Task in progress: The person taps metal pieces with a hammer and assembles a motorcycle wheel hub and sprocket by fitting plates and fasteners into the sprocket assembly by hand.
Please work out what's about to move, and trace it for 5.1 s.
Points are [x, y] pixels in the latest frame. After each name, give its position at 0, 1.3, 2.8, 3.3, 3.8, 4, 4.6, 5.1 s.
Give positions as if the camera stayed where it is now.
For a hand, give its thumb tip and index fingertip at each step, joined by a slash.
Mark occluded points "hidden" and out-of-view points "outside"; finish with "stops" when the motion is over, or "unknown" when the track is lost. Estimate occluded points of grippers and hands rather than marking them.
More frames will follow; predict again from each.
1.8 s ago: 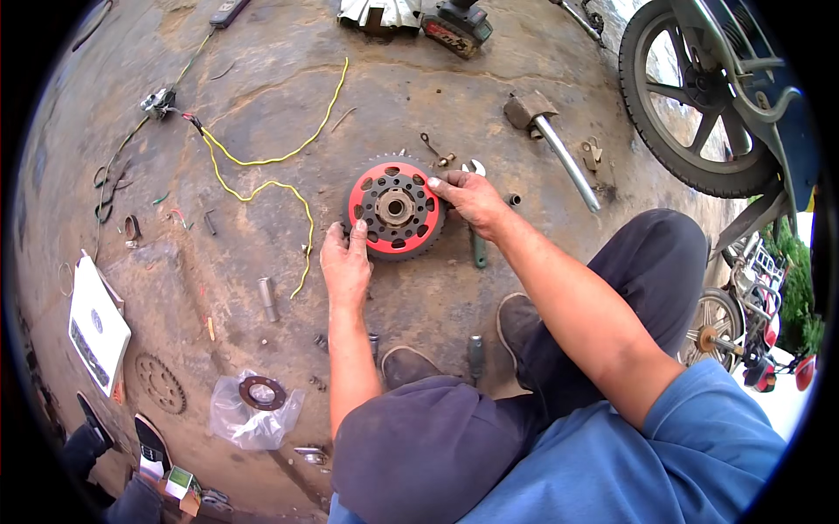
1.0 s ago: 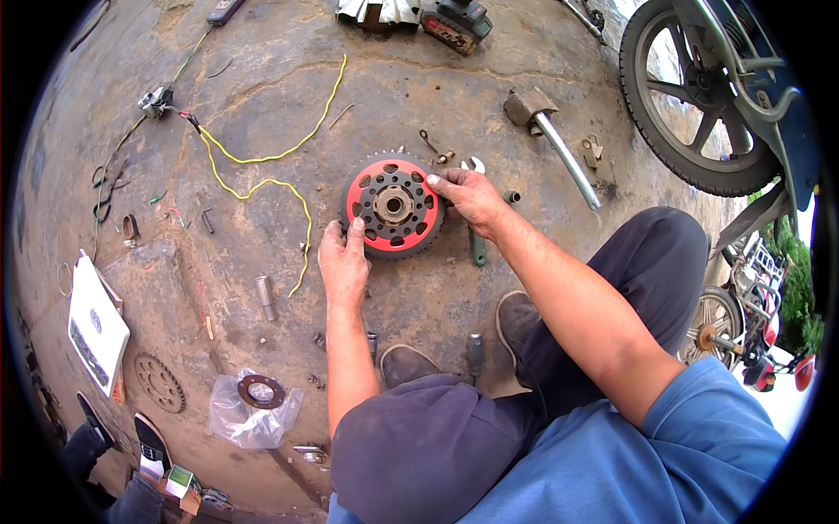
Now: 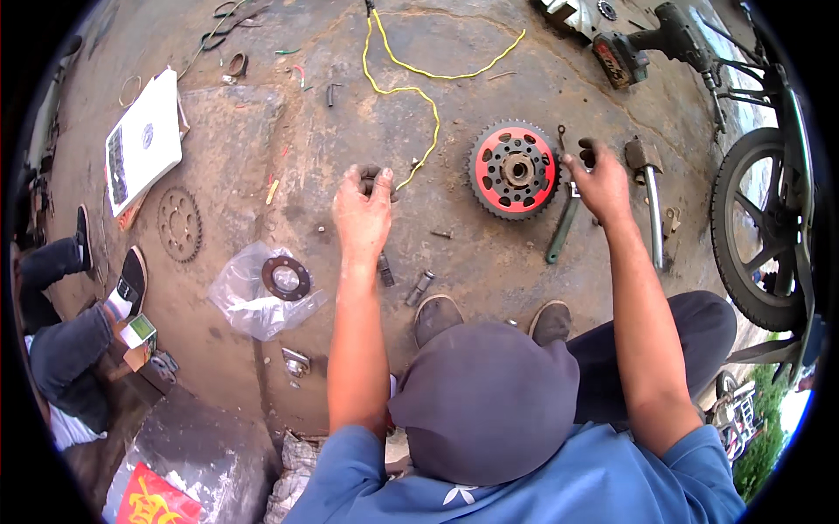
curved metal locking plate: [562, 140] [554, 141] [464, 188] [485, 191] [655, 95] [645, 131] [600, 125] [588, 136]
short steel bolt: hidden hidden [477, 194] [494, 195] hidden hidden hidden [599, 204]
left hand: [386, 173]/[377, 175] [417, 222]/[412, 217] [468, 203]/[469, 196] [482, 204]/[487, 200] [588, 92]/[584, 94] [593, 118]/[588, 120] [566, 124]/[562, 124] [553, 131]/[548, 121]
right hand: [567, 156]/[582, 145] [564, 176]/[552, 156] [481, 209]/[476, 199] [500, 237]/[501, 223] [620, 138]/[609, 129] [613, 151]/[608, 146] [604, 193]/[602, 177] [593, 218]/[600, 213]

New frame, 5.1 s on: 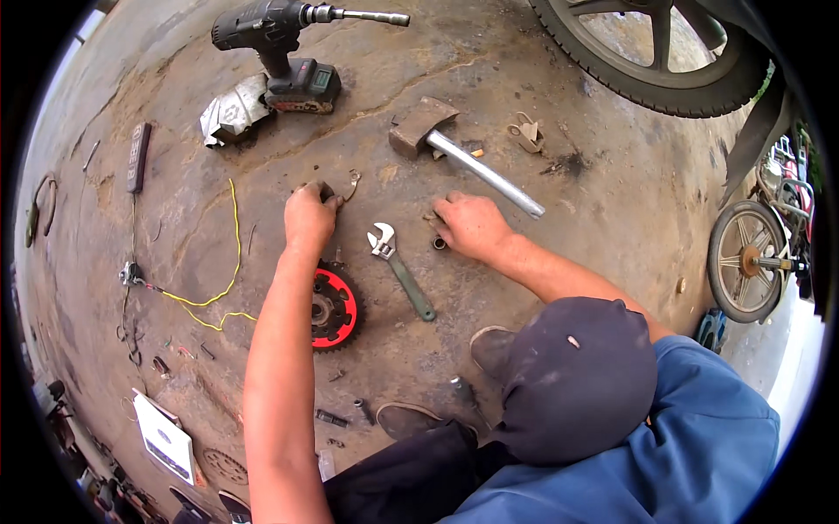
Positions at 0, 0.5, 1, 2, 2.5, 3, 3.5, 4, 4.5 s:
hatchet-style hammer with steel handle: [450, 147] [447, 143] [419, 133] [502, 178] [500, 180] [498, 179] [374, 155] [388, 141] [379, 164]
curved metal locking plate: [350, 187] [348, 193] [348, 193] [345, 203] [347, 217] [345, 179] [330, 190] [330, 190] [339, 188]
left hand: [339, 200]/[329, 196] [325, 201]/[322, 194] [331, 197]/[330, 189] [347, 199]/[328, 194] [342, 202]/[351, 186] [338, 200]/[339, 187] [309, 211]/[308, 203] [314, 203]/[312, 197] [350, 191]/[343, 178]
right hand: [445, 227]/[448, 215] [429, 151]/[436, 158] [423, 155]/[438, 142] [485, 181]/[493, 190] [486, 177]/[494, 188] [484, 179]/[493, 189] [384, 183]/[403, 169] [396, 172]/[409, 151] [403, 178]/[408, 162]

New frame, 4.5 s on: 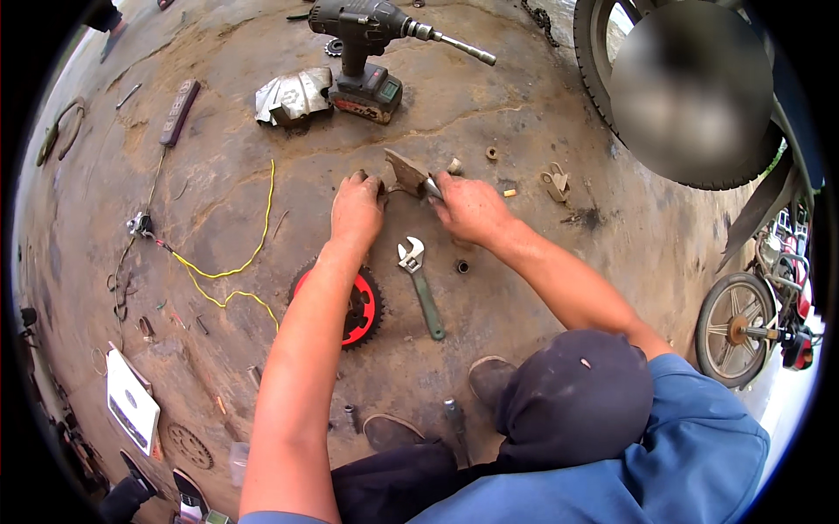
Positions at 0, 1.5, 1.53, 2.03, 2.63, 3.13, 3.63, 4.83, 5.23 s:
hatchet-style hammer with steel handle: [419, 179] [421, 185] [434, 184] [529, 252] [525, 252] [497, 322] stops
curved metal locking plate: [395, 190] [377, 199] [380, 198] [381, 186] [269, 307] [318, 322] [315, 338] [337, 283] [336, 287]
short steel bolt: [460, 243] [460, 243] [460, 243] [460, 243] [468, 233] [388, 248] [345, 308] [344, 270] [338, 270]
left hand: [382, 199]/[378, 186] [354, 194]/[353, 180] [361, 194]/[361, 180] [369, 195]/[371, 183] [290, 292]/[284, 286] [371, 300]/[372, 295] [372, 307]/[379, 299] [313, 332]/[314, 322] [299, 338]/[302, 329]
right hand: [439, 198]/[446, 184] [427, 213]/[439, 198] [440, 215]/[452, 199] [536, 265]/[545, 264] [477, 237]/[466, 231] [425, 226]/[413, 221] [374, 290]/[372, 281] [354, 267]/[352, 253] [346, 270]/[345, 255]

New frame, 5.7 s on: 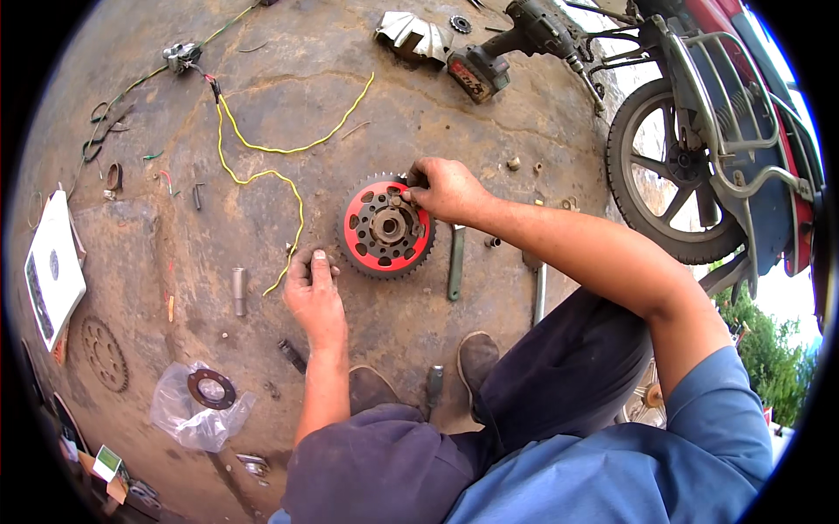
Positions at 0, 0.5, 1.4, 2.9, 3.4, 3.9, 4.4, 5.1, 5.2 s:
red and black sprocket with metal hub: [387, 227] [387, 227] [387, 227] [387, 227] [386, 225] [383, 225] [361, 204] [287, 335] [268, 362]
short steel bolt: hidden hidden [411, 295] [414, 240] hidden hidden hidden hidden hidden
left hand: [317, 254]/[322, 249] [315, 261]/[318, 255] [399, 303]/[397, 295] [381, 276]/[377, 278] [421, 280]/[411, 214] [380, 267]/[409, 213] [352, 249]/[354, 177] [269, 378]/[264, 331] [257, 407]/[249, 361]
right hand: [410, 198]/[414, 188] [426, 227]/[427, 223] [443, 285]/[435, 263] [418, 244]/[437, 235] [427, 209]/[443, 204] [415, 215]/[412, 219] [373, 170]/[374, 190] [423, 176]/[425, 176] [434, 223]/[431, 213]

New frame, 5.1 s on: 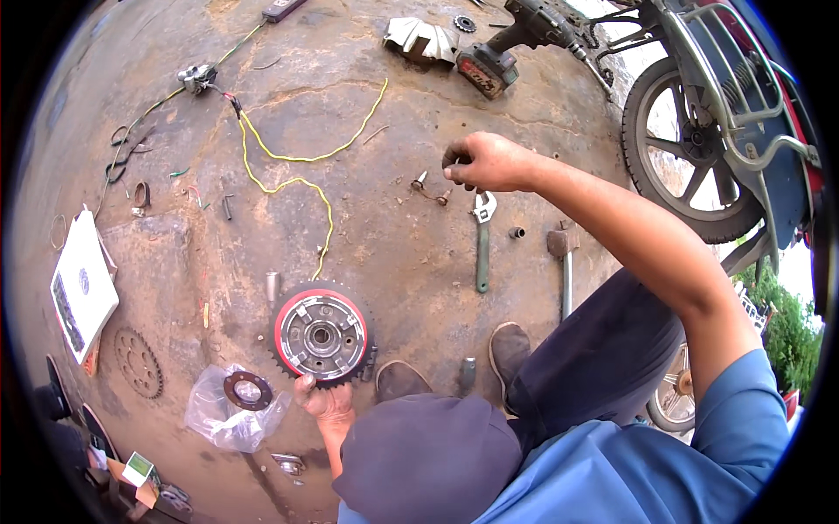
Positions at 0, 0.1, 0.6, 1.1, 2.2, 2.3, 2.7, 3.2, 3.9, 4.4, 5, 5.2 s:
red and black sprocket with metal hub: [323, 334] [304, 361] [206, 391] [196, 389] [307, 302] [322, 299] [361, 284] [367, 285] [370, 284] [369, 281] [392, 289] [400, 294]
small steel nut: hidden hidden [306, 384] [306, 384] [390, 216] [393, 193] [343, 269] [358, 277] [361, 279] [358, 277] hidden hidden
left hand: [306, 376]/[299, 331] [294, 404]/[285, 361] [210, 459]/[181, 404] [205, 467]/[169, 403] [288, 362]/[278, 304] [308, 357]/[300, 294] [356, 338]/[350, 268] [371, 337]/[366, 271] [380, 338]/[370, 273] [378, 339]/[366, 271] [384, 349]/[378, 276] [383, 356]/[378, 283]
right hand: [445, 173]/[447, 173] [459, 217]/[456, 208] [382, 269]/[380, 258] [352, 385]/[338, 381] [396, 230]/[390, 214] [397, 211]/[393, 195] [377, 288]/[347, 266] [385, 278]/[361, 266] [380, 280]/[371, 263] [378, 283]/[363, 254] [385, 288]/[382, 219] [402, 222]/[392, 217]

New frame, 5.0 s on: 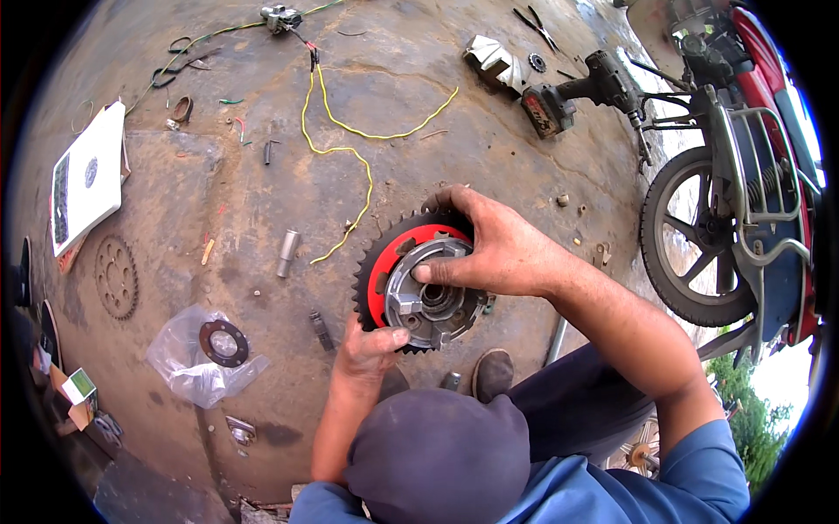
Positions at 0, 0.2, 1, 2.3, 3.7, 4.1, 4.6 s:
red and black sprocket with metal hub: [422, 280] [427, 289] [368, 303] [395, 261] [532, 280] [497, 283] [518, 286]
curved metal locking plate: hidden hidden hidden [393, 240] [517, 258] [488, 245] [486, 251]
short steel bolt: hidden hidden hidden hidden [487, 291] [481, 295] [471, 302]
short steel bolt: hidden hidden hidden hidden [378, 230] [584, 253] [575, 246]
left hand: [400, 336]/[408, 266] [397, 342]/[406, 273] [345, 350]/[346, 290] [420, 292]/[368, 224] [378, 239]/[373, 228] [556, 290]/[576, 247] [553, 251]/[572, 215]
right hand: [425, 274]/[433, 212] [461, 217]/[442, 214] [432, 225]/[399, 226] [438, 254]/[394, 242] [582, 273]/[542, 253] [555, 272]/[506, 245] [572, 277]/[523, 252]

